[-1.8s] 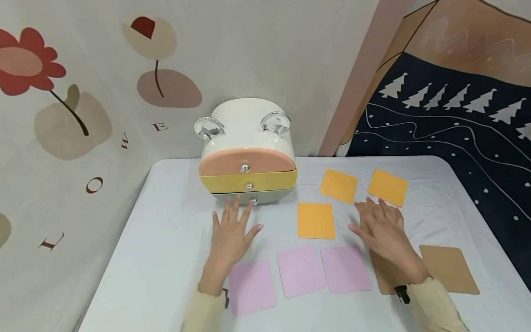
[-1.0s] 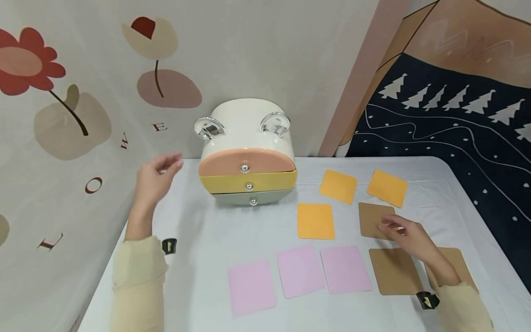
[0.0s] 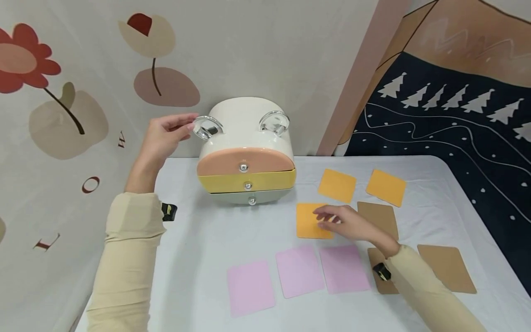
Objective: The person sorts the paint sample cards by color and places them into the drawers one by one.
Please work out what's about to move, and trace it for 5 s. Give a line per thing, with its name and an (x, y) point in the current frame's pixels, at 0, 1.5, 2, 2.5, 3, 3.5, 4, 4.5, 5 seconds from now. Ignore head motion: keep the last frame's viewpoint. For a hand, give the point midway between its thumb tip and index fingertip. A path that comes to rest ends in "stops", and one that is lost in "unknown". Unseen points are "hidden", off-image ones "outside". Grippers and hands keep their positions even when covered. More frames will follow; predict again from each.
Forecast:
peach drawer: (246, 161) (244, 163) (244, 172) (243, 188) (244, 192) stops
right hand: (309, 221) (241, 177) (242, 192) (244, 225) (248, 240) (308, 214) (323, 203) (320, 213) (324, 210)

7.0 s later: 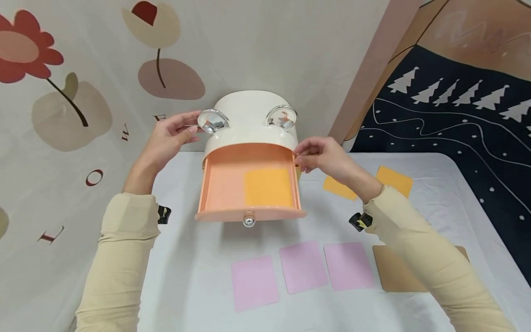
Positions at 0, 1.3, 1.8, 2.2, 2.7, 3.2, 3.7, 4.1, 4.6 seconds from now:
orange sample card: (339, 187) (339, 187) (342, 184) (339, 185) (344, 178) (332, 158) (274, 172) (264, 184) (262, 188)
right hand: (289, 157) (353, 178) (350, 182) (352, 182) (361, 165) (350, 137) (290, 145) (283, 158) (315, 143)

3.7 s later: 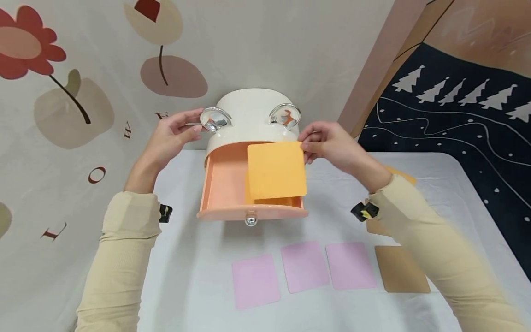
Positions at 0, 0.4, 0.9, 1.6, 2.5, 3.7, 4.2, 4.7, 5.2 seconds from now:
orange sample card: (277, 171) (266, 183) (264, 187) stops
orange sample card: (402, 176) (402, 176) (402, 176) (402, 176) (395, 185) (391, 189) (375, 170) (313, 161) (275, 180)
right hand: (293, 144) (286, 156) (319, 142) (392, 155) (407, 184) (407, 186) (391, 157) (331, 137) (287, 156)

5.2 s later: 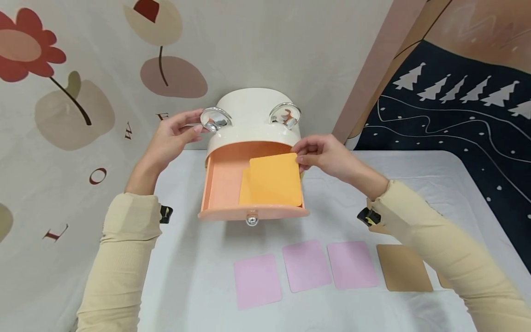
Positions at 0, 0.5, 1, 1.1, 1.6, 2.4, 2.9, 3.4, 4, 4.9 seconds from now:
peach drawer: (253, 187) (253, 187) (253, 187) (253, 187) (253, 187) (254, 164) (254, 155) stops
yellow drawer: hidden hidden hidden hidden hidden (253, 179) (253, 179) (253, 179) (254, 176) (254, 193)
right hand: (288, 156) (302, 161) (305, 211) (299, 223) (263, 240) (258, 182) (259, 176) (256, 187) (254, 187) (255, 224)

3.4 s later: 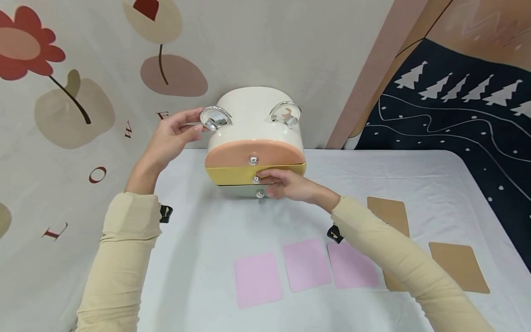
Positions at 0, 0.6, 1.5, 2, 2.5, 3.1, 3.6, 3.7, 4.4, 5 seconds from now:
yellow drawer: (254, 176) (254, 176) (254, 192) (254, 199) stops
right hand: (256, 186) (254, 187) (255, 223) (257, 239) (261, 248) (314, 238) (355, 231) (357, 237) (356, 252) (362, 248)

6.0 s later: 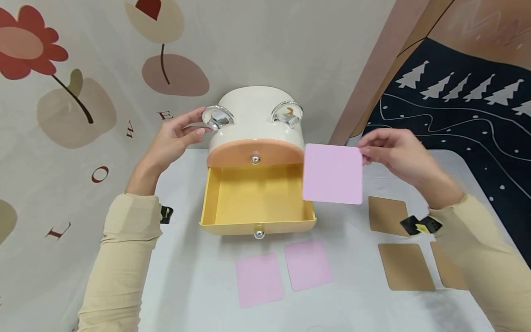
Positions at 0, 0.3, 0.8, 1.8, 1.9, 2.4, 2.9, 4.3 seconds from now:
pink sample card: (333, 173) (297, 181) (270, 204) stops
pink sample card: (309, 265) (309, 265) (309, 265) (309, 265) (309, 265) (308, 265) (308, 268) (332, 175)
right hand: (352, 149) (313, 154) (293, 170) (316, 241) (315, 244) (314, 249) (317, 248) (350, 151)

